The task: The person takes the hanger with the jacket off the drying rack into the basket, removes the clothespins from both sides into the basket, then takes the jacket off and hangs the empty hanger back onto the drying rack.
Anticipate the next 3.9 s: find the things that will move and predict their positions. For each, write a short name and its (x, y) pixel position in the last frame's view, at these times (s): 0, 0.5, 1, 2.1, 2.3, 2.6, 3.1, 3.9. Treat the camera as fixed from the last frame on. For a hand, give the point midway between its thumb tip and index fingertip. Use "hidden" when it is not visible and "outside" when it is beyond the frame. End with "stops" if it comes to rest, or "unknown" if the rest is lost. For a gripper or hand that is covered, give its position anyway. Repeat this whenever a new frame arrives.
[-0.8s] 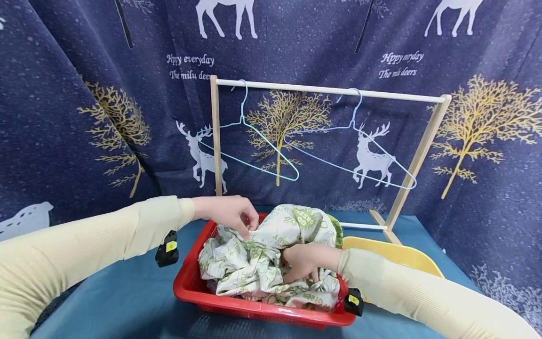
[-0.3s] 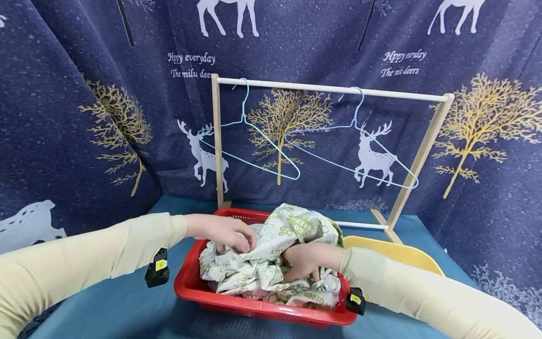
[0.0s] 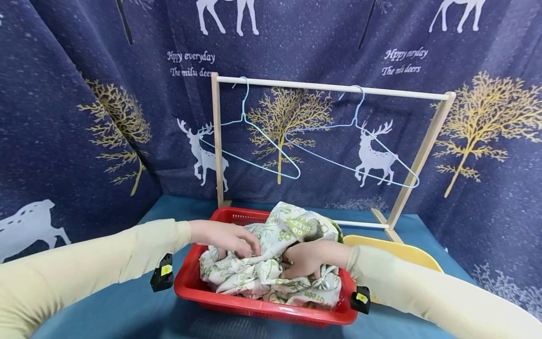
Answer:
left hand: (253, 256) (254, 255) (258, 258) (259, 259) (259, 258) (263, 252) (264, 246) (264, 242)
right hand: (288, 277) (284, 235) (286, 224) (280, 236) stops

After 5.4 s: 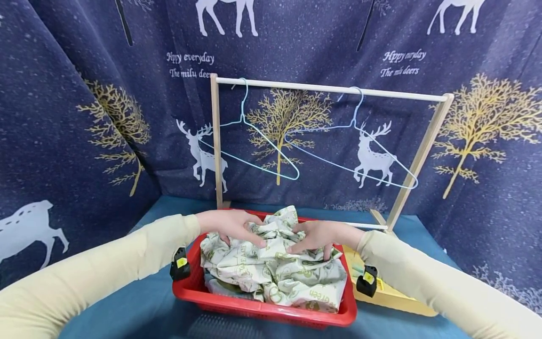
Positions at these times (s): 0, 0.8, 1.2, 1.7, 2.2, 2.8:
left hand: (263, 234) (264, 253) stops
right hand: (288, 240) (288, 259) stops

